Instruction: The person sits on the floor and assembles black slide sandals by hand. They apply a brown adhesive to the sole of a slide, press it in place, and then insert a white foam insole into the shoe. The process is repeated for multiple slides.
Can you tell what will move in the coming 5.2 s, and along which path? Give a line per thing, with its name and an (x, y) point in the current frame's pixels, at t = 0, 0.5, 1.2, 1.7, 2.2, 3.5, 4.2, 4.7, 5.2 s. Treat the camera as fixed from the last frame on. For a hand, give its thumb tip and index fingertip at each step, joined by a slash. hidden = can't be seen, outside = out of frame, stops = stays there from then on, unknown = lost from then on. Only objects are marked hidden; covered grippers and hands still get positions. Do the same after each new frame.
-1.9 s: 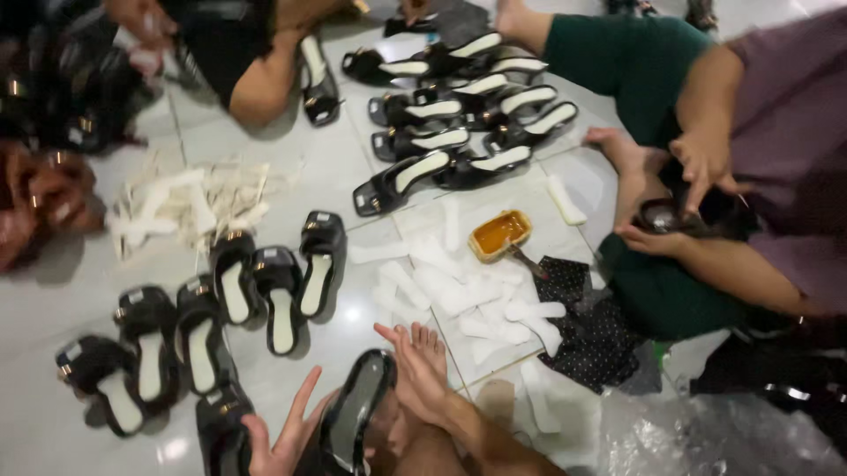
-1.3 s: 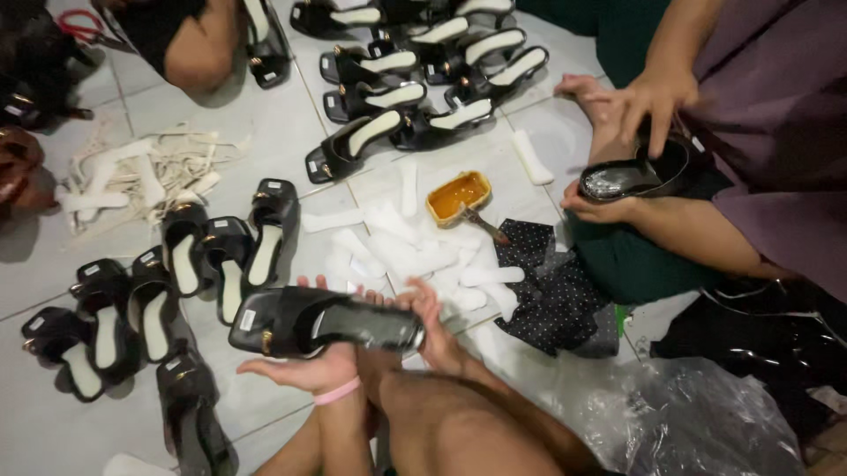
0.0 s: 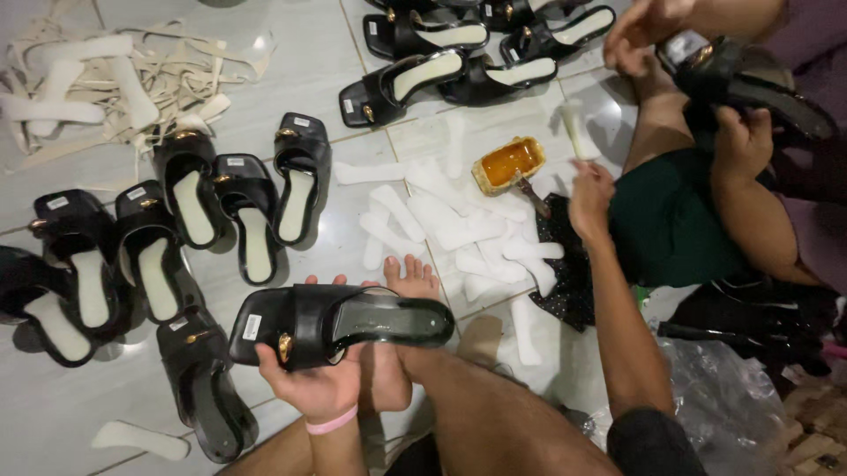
black slide sandal with gold buckle: (337, 324) (321, 343) (311, 345) (310, 345) (309, 346) (327, 330) (312, 306) stops
left hand: (255, 348)/(303, 284) (227, 354)/(299, 289) (214, 348)/(279, 288) (216, 343)/(278, 288) (215, 344)/(278, 289) (247, 349)/(324, 282) (287, 379)/(332, 298) (293, 388)/(332, 304) (277, 374)/(345, 289)
right hand: (582, 165)/(570, 154) (441, 345)/(409, 324) (411, 363)/(376, 344) (411, 376)/(380, 347) (419, 380)/(386, 352) (483, 354)/(447, 335) (533, 145)/(543, 146) (547, 141)/(532, 145) (572, 162)/(564, 159)

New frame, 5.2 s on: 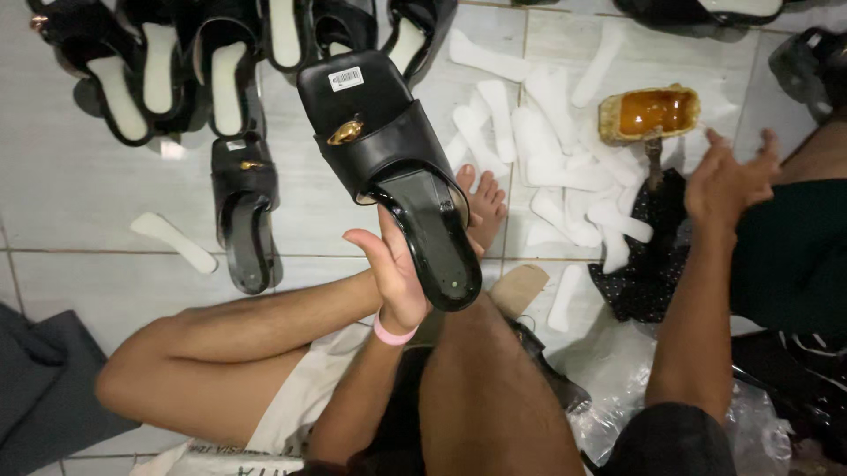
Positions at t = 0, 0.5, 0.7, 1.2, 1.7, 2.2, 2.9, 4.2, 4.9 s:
black slide sandal with gold buckle: (393, 175) (278, 162) (294, 170) (295, 171) (292, 174) (292, 172) (256, 157) (252, 139) (263, 130)
left hand: (339, 233)/(434, 175) (269, 265)/(309, 168) (294, 286)/(326, 186) (306, 283)/(321, 178) (313, 286)/(321, 178) (335, 276)/(339, 180) (261, 273)/(302, 173) (226, 231)/(330, 178) (210, 225)/(299, 152)
right hand: (726, 138)/(711, 132) (542, 274)/(493, 226) (427, 228)/(394, 211) (370, 206)/(363, 173) (366, 219)/(362, 179) (378, 216)/(362, 175) (407, 248)/(375, 212) (421, 262)/(386, 221) (398, 271)/(374, 232)

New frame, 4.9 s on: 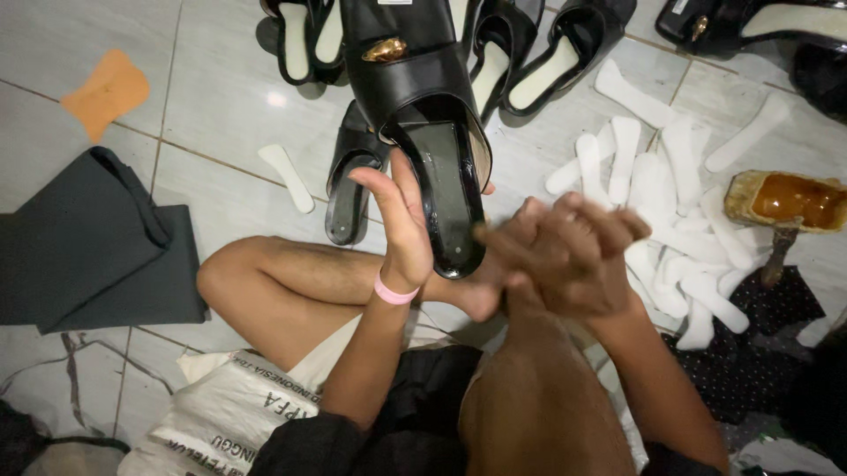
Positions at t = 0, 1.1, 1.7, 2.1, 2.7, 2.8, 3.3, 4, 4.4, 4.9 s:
black slide sandal with gold buckle: (423, 106) (431, 107) (438, 114) (427, 121) (394, 114) (394, 112) (413, 131) (480, 199) (475, 190) (475, 207)
left hand: (352, 175)/(441, 135) (341, 181)/(445, 116) (345, 187)/(447, 132) (347, 200)/(441, 139) (319, 199)/(422, 130) (319, 199)/(419, 129) (352, 220)/(424, 157) (415, 194)/(503, 172) (420, 196)/(501, 177) (401, 205)/(486, 176)
right hand: (496, 274)/(484, 229) (476, 299)/(446, 254) (477, 303)/(451, 261) (610, 230)/(582, 203) (505, 311)/(474, 271) (497, 309)/(464, 270) (487, 286)/(451, 236) outside/(811, 205) (834, 194)/(819, 193) outside

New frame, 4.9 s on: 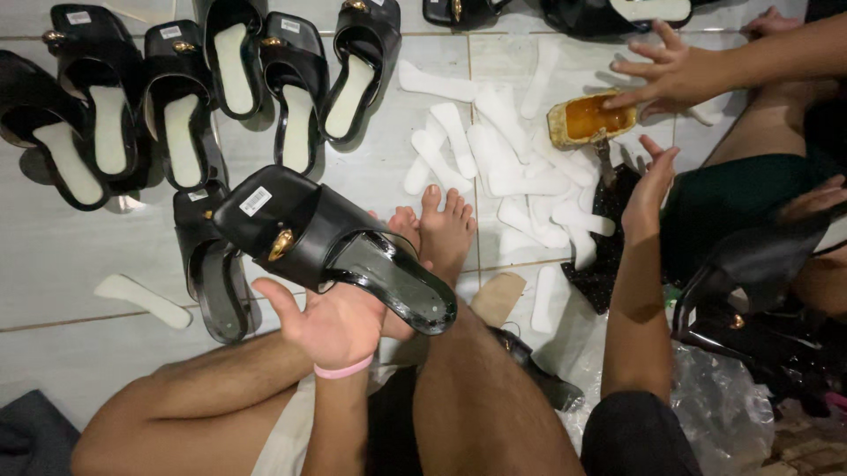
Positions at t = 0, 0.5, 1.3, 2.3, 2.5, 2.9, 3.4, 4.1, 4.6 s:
black slide sandal with gold buckle: (335, 247) (360, 253) (335, 245) (335, 251) (333, 252) (325, 249) (326, 249) (326, 252) (334, 248)
left hand: (257, 283)/(333, 213) (289, 267)/(377, 212) (280, 284)/(360, 224) (281, 294)/(357, 248) (288, 294)/(350, 233) (282, 298)/(340, 226) (274, 299)/(347, 220) (277, 302)/(343, 225) (278, 287)/(340, 217)
right hand: (684, 138)/(648, 124) (529, 243)/(537, 208) (390, 288)/(363, 267) (382, 288)/(363, 277) (389, 260)/(372, 243) (381, 292)/(359, 278) (371, 290)/(362, 271) (375, 268)/(369, 252) (393, 267)/(376, 242)

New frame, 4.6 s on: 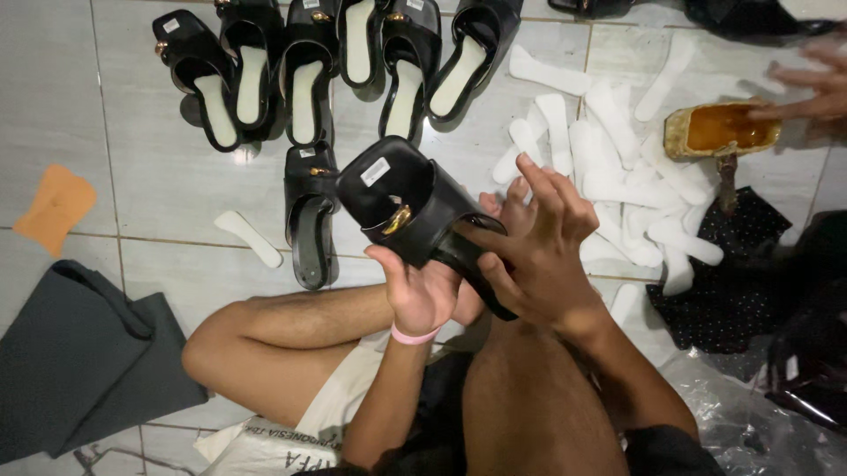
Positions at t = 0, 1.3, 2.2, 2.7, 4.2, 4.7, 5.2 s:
black slide sandal with gold buckle: (423, 222) (453, 222) (477, 230) (458, 220) (457, 179) (399, 141) (376, 146)
left hand: (368, 248)/(434, 194) (398, 221)/(470, 204) (405, 240)/(483, 202) (395, 236)/(475, 206) (393, 232)/(517, 188) (349, 207)/(416, 155) (339, 214)/(439, 180)
right hand: (478, 251)/(465, 223) (726, 176)/(728, 167) (719, 113)/(739, 100) (798, 140)/(736, 139) (519, 230)/(485, 208) (520, 286)/(482, 239) (510, 290)/(481, 243)

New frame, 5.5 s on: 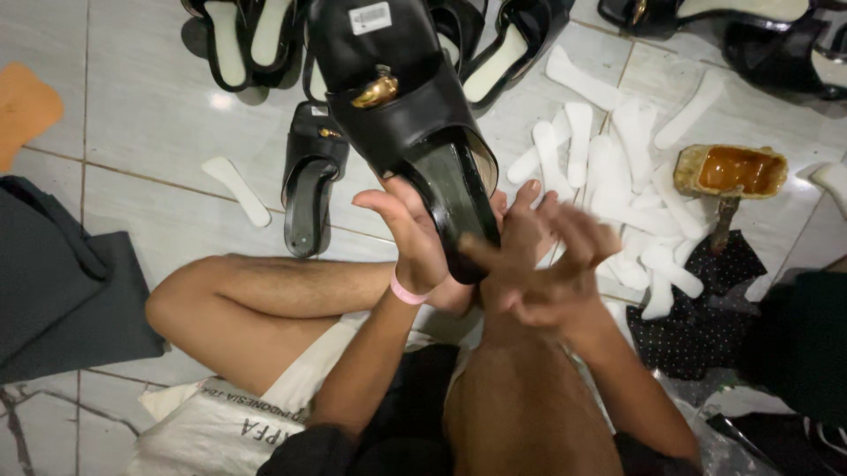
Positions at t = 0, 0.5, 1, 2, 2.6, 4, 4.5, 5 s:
black slide sandal with gold buckle: (412, 132) (433, 145) (417, 144) (420, 131) (406, 117) (405, 130) (373, 115) (411, 126)
left hand: (363, 203)/(422, 142) (379, 219)/(472, 164) (365, 221)/(417, 151) (347, 202)/(411, 138) (327, 175)/(389, 113) (339, 202)/(400, 132) (305, 173)/(368, 117) (336, 192)/(394, 123)
right hand: (502, 272)/(484, 218) (506, 215)/(462, 176) (492, 276)/(472, 225) (469, 225)/(437, 189) (461, 255)/(429, 235) (454, 220)/(439, 168) (462, 306)/(438, 253) (467, 258)/(439, 198)

